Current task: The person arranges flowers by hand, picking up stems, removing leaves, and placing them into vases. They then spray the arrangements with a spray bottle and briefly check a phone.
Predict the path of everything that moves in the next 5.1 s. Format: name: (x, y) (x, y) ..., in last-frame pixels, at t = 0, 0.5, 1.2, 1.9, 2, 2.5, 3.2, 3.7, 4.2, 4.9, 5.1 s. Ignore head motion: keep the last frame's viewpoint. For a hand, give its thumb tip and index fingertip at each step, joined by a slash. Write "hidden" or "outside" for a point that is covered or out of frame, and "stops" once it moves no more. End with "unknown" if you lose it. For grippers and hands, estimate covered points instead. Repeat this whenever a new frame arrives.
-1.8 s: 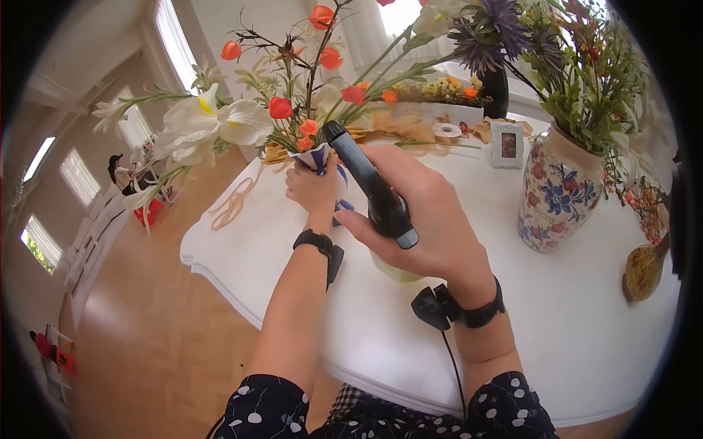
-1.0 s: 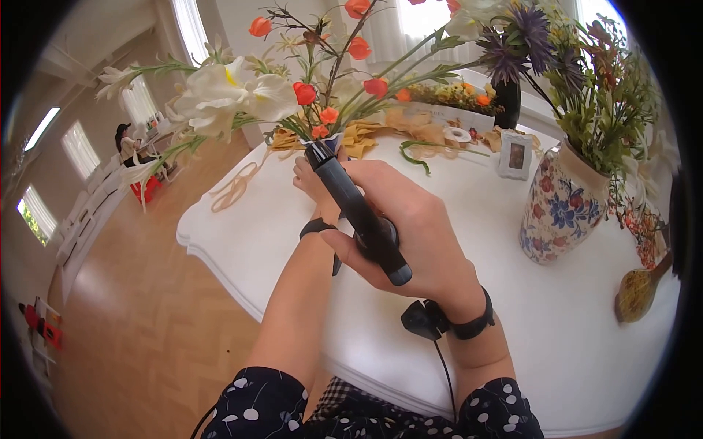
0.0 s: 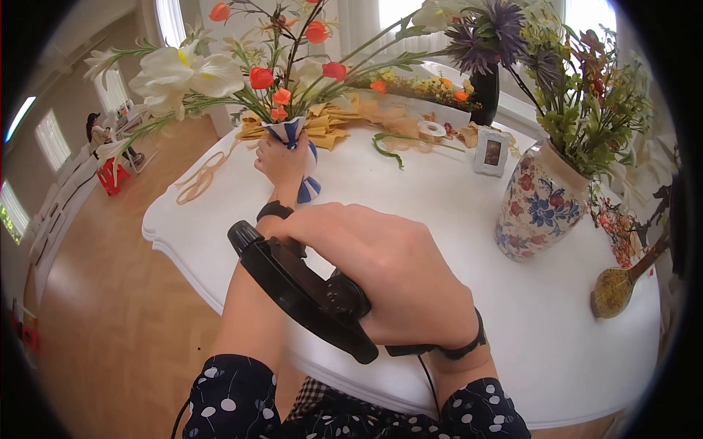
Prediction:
green spray bottle with black trigger: (341, 302) (323, 293) (334, 276) (438, 250) (441, 250) (451, 261) (583, 251) (579, 243) (580, 238) (588, 238) (587, 236)
blue and white striped vase with flowers: (299, 157) (286, 146) (269, 144) (273, 142) (276, 142) (301, 142) (334, 148) stops
left hand: (305, 134)/(276, 138) (292, 128)/(271, 131) (284, 125)/(276, 125) (286, 123)/(275, 125) (287, 123)/(273, 125) (290, 151)/(265, 143) (447, 214)/(447, 213) (471, 230)/(474, 231) stops
right hand: (317, 284)/(289, 230) (300, 283)/(288, 235) (325, 274)/(303, 233) (399, 258)/(393, 224) (400, 260)/(394, 225) (404, 265)/(404, 243) (566, 219)/(593, 180) (574, 199)/(592, 172) (575, 195)/(588, 181) (590, 194)/(610, 176) (593, 193)/(609, 182)

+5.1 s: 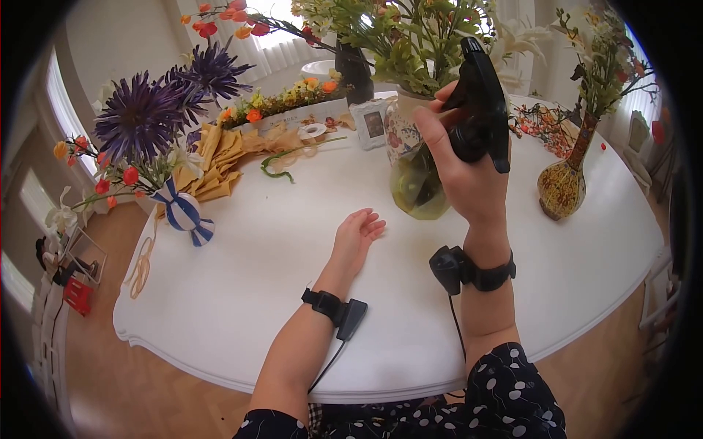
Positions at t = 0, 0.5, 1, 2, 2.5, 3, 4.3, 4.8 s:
green spray bottle with black trigger: (439, 165) (446, 157) (452, 155) (467, 147) (471, 148) (475, 147) (493, 146) (495, 144)
right hand: (418, 117)/(440, 92) (435, 104)/(461, 73) (443, 104)/(465, 81) (476, 89)/(500, 69) (480, 94)/(500, 80) (488, 90)/(511, 68) (526, 92)/(537, 74) (525, 93)/(536, 87)

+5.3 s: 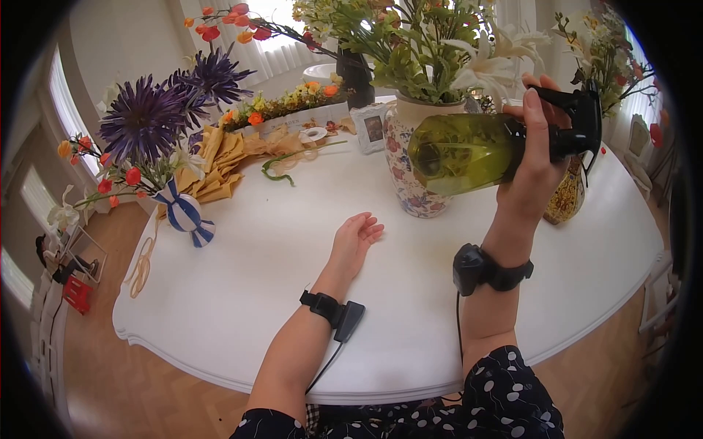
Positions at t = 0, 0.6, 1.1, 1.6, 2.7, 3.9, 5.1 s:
green spray bottle with black trigger: (493, 147) (494, 149) (497, 149) (501, 149) (496, 151) (491, 163) (465, 199)
right hand: (530, 93)/(537, 79) (539, 95)/(540, 84) (542, 98)/(544, 82) (544, 98)/(545, 86) (532, 96)/(533, 79) (491, 104)/(504, 78) (428, 176)/(432, 100)

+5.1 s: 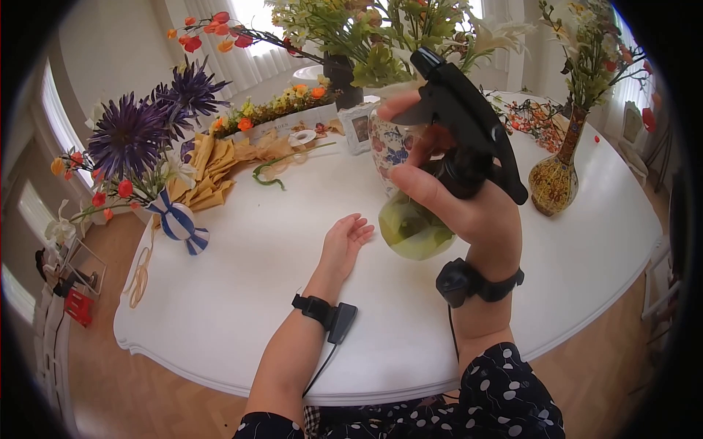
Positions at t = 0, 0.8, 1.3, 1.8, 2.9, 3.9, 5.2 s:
green spray bottle with black trigger: (439, 198) (418, 214) (415, 219) (413, 209) (396, 216) (390, 219) (387, 221)
right hand: (400, 177)/(401, 98) (371, 213)/(374, 136) (362, 223)/(367, 150) (362, 201)/(359, 142) (355, 217)/(352, 166) (352, 223)/(350, 174) (355, 229)/(345, 181)

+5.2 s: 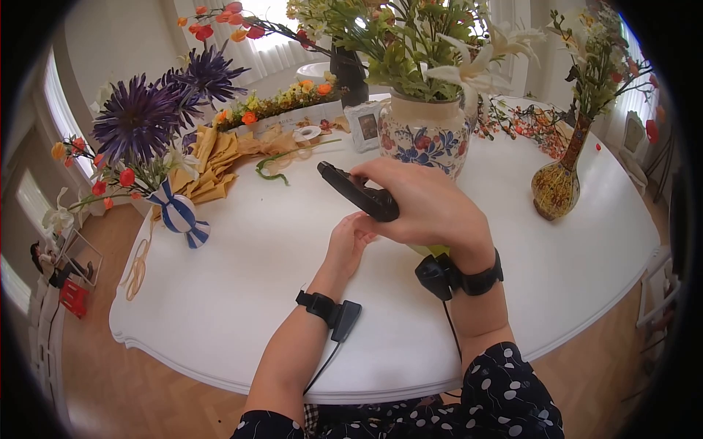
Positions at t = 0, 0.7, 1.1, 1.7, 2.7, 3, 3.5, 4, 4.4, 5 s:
green spray bottle with black trigger: (401, 218) (401, 219) (402, 220) (396, 221) (449, 239) (452, 237) (441, 237) (322, 210) (298, 183) (317, 171)
left hand: (359, 213)/(366, 209) (361, 214)/(368, 207) (361, 213)/(367, 208) (359, 215)/(366, 210) (366, 213)/(374, 209) (372, 216)/(382, 214) (381, 217)/(390, 224) (268, 204)/(276, 201) (270, 156)/(273, 160) (317, 139)/(302, 141)
right hand: (369, 225)/(360, 176) (369, 230)/(360, 178) (371, 230)/(361, 178) (362, 226)/(357, 180) (405, 237)/(406, 211) (404, 241)/(410, 210) (392, 248)/(391, 209) (377, 248)/(372, 209) (376, 264)/(376, 239) (376, 259)/(374, 239)

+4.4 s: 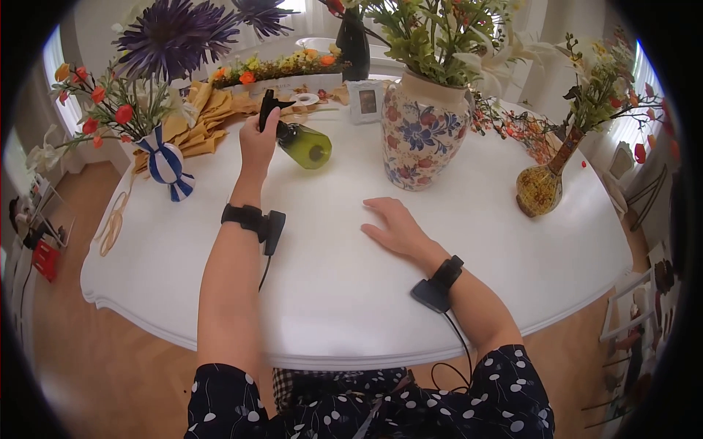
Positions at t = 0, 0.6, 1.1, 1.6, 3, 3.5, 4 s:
green spray bottle with black trigger: (299, 140) (318, 133) (318, 131) hidden (294, 135) (291, 142) (292, 141)
left hand: (275, 109)/(277, 116) (323, 101)/(307, 102) (316, 117)/(303, 108) (365, 319)/(377, 306) (270, 161)/(278, 158) (269, 160)/(283, 159) (265, 155)/(280, 147)
right hand: (366, 229)/(368, 205) (367, 224)/(366, 205) (367, 223)/(367, 206) (369, 224)/(369, 207) (292, 145)/(301, 116) (296, 152)/(306, 120) (299, 158)/(315, 128)

